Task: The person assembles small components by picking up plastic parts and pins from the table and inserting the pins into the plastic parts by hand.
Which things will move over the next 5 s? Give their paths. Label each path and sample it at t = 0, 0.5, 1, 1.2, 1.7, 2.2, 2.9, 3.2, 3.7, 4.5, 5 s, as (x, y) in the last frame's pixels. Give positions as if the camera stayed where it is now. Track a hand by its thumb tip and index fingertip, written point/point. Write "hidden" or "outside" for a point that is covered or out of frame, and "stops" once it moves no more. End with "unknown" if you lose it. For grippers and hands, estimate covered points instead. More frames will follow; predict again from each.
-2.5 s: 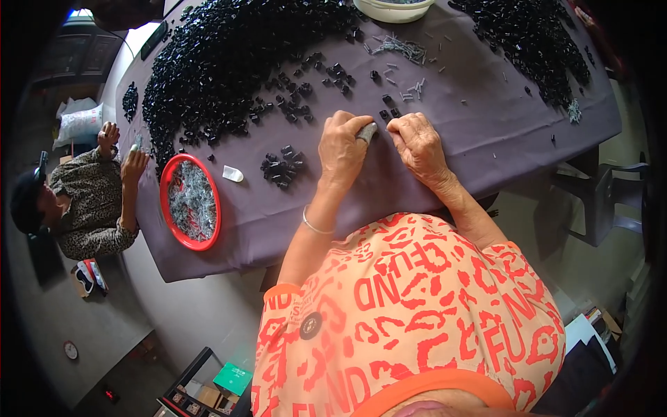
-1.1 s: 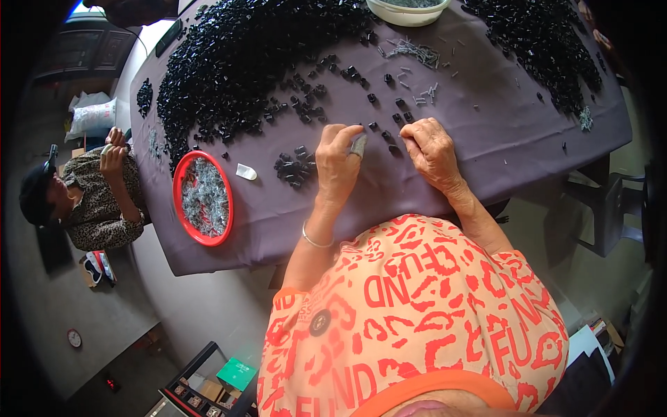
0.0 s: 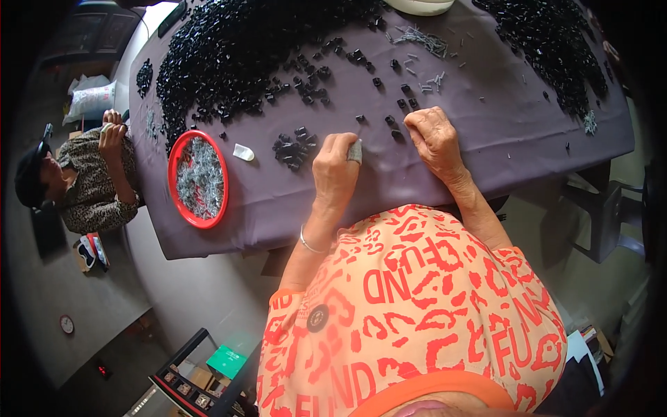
small black plastic part: hidden (364, 147) (371, 158) (372, 157) (376, 163) (369, 161) (370, 159) (368, 157) (369, 160) (373, 163) (375, 165)
black plastic clip piece: (391, 122) (391, 122) (391, 122) (391, 122) (391, 122) (391, 122) (393, 136) (391, 150) (392, 157) (385, 162) (380, 165)
thin metal pin: hidden (391, 139) (374, 161) (372, 161) (377, 165) (372, 162) (374, 160) (373, 157) (374, 158) hidden hidden
left hand: (354, 145)/(352, 140) (354, 152)/(358, 145) (363, 165)/(367, 156) (364, 165)/(366, 156) (371, 170)/(373, 164) (359, 167)/(360, 160) (357, 165)/(360, 158) (346, 165)/(365, 153) (356, 165)/(361, 158) (368, 170)/(370, 162) (372, 171)/(372, 163)
right hand: (412, 126)/(410, 121) (401, 139)/(400, 136) (384, 161)/(381, 157) (382, 162)/(379, 159) (382, 169)/(382, 165) (406, 117)/(402, 108) (396, 137)/(389, 128) (397, 150)/(388, 147) (399, 158)/(391, 150) (392, 165)/(386, 156) (390, 167)/(382, 159)

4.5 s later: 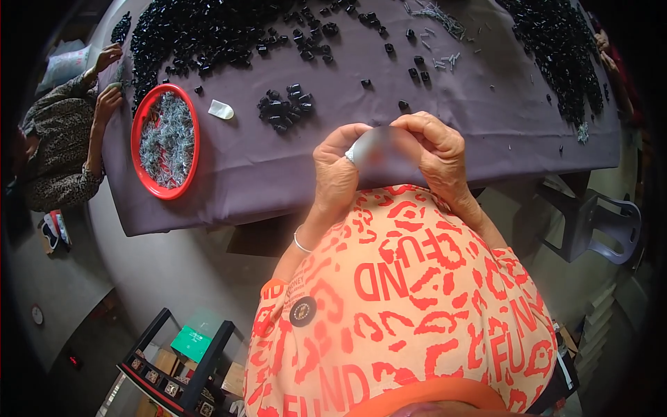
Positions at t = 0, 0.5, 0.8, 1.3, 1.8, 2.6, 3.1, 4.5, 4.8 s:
small black plastic part: (366, 83) (366, 83) (366, 83) (366, 83) (366, 83) (366, 83) (366, 83) hidden (389, 125)
left hand: (371, 139)/(374, 131) (374, 141)/(374, 133) (375, 143)/(376, 132) (377, 141)/(370, 120) (354, 134)/(354, 123) (370, 153)/(367, 147) (385, 150)/(383, 140) (378, 137)/(391, 140) (383, 129)/(392, 128)
right hand: (398, 137)/(393, 126) (394, 139)/(388, 129) (390, 140)/(386, 131) (392, 137)/(386, 126) (389, 135)/(386, 125) (354, 176)/(342, 133) (379, 121)/(380, 107) (393, 144)/(392, 136) (400, 126)/(398, 120)

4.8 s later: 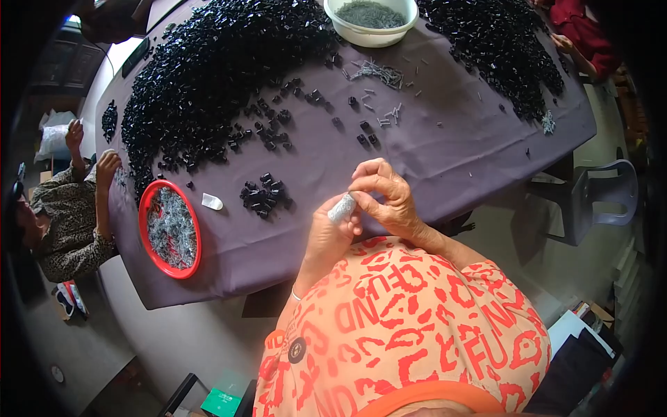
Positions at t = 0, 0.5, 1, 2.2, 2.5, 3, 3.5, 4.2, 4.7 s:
small black plastic part: (348, 194) (346, 196) (347, 192) (337, 182) (334, 186) (336, 187) (337, 186) (341, 191) (347, 202)
thin metal pin: hidden hidden hidden hidden hidden hidden hidden (347, 184) (347, 203)
left hand: (344, 199)/(354, 194) (342, 201)/(350, 198) (343, 200)/(345, 196) (329, 192)/(333, 182) (329, 194)/(332, 185) (331, 195)/(333, 186) (332, 193)/(334, 184) (335, 198)/(339, 189) (343, 210)/(342, 201)
right hand: (357, 193)/(354, 189) (354, 198)/(349, 194) (384, 128)/(386, 122) (386, 128)/(381, 123) (404, 120)/(401, 116) (387, 143)/(386, 136) (392, 142)/(391, 138) (353, 184)/(353, 180) (355, 201)/(355, 198)

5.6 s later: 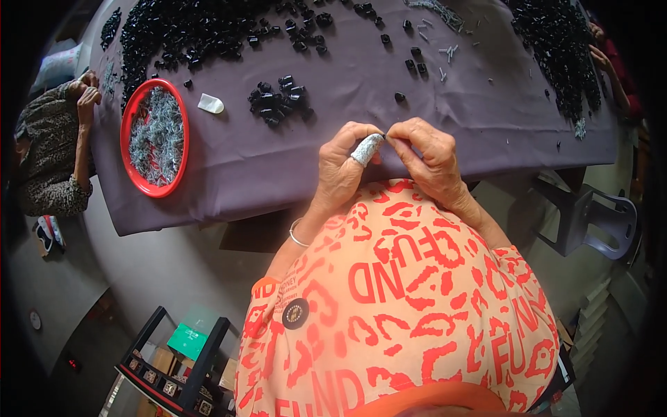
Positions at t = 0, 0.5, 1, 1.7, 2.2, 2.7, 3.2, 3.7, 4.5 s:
black plastic clip piece: (400, 98) (400, 98) (403, 100) (402, 127) (396, 138) (396, 140) (395, 135) (386, 130) hidden
left hand: (377, 143)/(381, 137) (372, 145)/(376, 140) (370, 142)/(375, 136) (373, 141)/(377, 134) (381, 149)/(381, 140) (382, 152)/(382, 140) (382, 152)/(385, 134) (369, 133)/(372, 118) (384, 133)/(386, 129)
right hand: (395, 139)/(393, 134) (406, 123)/(405, 113) (406, 105)/(401, 91) (406, 132)/(403, 120) (402, 146)/(399, 135) (400, 148)/(399, 138) (402, 141)/(400, 130) (395, 132)/(389, 121) (397, 143)/(382, 113)

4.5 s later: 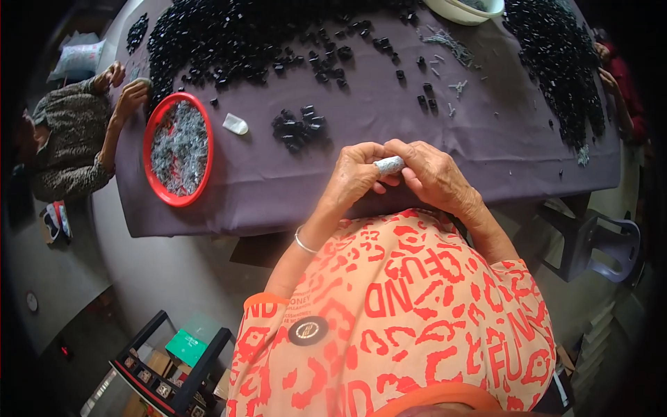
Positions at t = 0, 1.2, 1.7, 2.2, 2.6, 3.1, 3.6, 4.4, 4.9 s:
small black plastic part: hidden hidden hidden hidden hidden (351, 83) (359, 107) (370, 146) (374, 149)
thin metal pin: hidden hidden hidden hidden hidden hidden (442, 119) (412, 149) (393, 152)
bunch of black plastic parts: (329, 73) (329, 73) (360, 89) (392, 110) (399, 113) stops
left hand: (394, 162)/(396, 158) (390, 163)/(383, 151) (403, 166)/(400, 159) (306, 135)/(305, 123) (307, 82)/(310, 68) (344, 87)/(339, 83) (364, 155)/(365, 148) (365, 158)/(362, 144) (366, 159)/(366, 149)
right hand: (405, 171)/(393, 144) (363, 179)/(350, 147) (352, 109)/(339, 82) (398, 138)/(395, 127) (413, 143)/(413, 135) (453, 118)/(458, 111) (447, 122)/(449, 115) (419, 149)/(420, 146) (401, 153)/(403, 150)

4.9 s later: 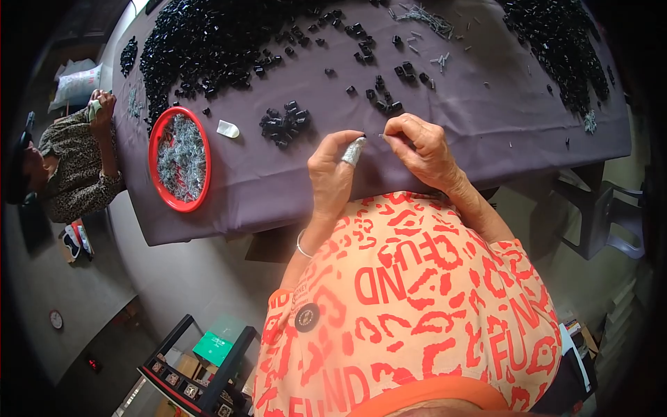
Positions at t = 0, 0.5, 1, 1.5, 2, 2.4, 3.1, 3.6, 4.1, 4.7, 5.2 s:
small black plastic part: (364, 136) (370, 145) (376, 151) (367, 149) (368, 146) (367, 146) (367, 146) (375, 151) (376, 153) (377, 148) hidden
thin metal pin: (381, 136) (373, 145) (377, 151) (371, 149) (373, 145) (371, 145) (371, 143) (380, 149) hidden hidden hidden
black plastic clip piece: hidden hidden hidden hidden (380, 117) (378, 128) (386, 130) (389, 141) (381, 150) (381, 147) (380, 139)
left hand: (357, 146)/(356, 136) (360, 153)/(363, 144) (367, 160)/(368, 152) (359, 153)/(361, 148) (363, 151)/(363, 145) (361, 151)/(361, 145) (361, 152)/(362, 144) (369, 160)/(368, 151) (370, 163)/(368, 153) (377, 160)/(374, 148) (370, 137)/(367, 138)
right hand: (391, 136)/(392, 133) (383, 145)/(380, 141) (383, 151)/(383, 147) (396, 113)/(394, 102) (392, 110)/(385, 100) (384, 129)/(379, 115) (391, 132)/(385, 123) (396, 145)/(390, 135) (388, 158)/(383, 148) (391, 150)/(384, 142) (391, 141)/(375, 120)

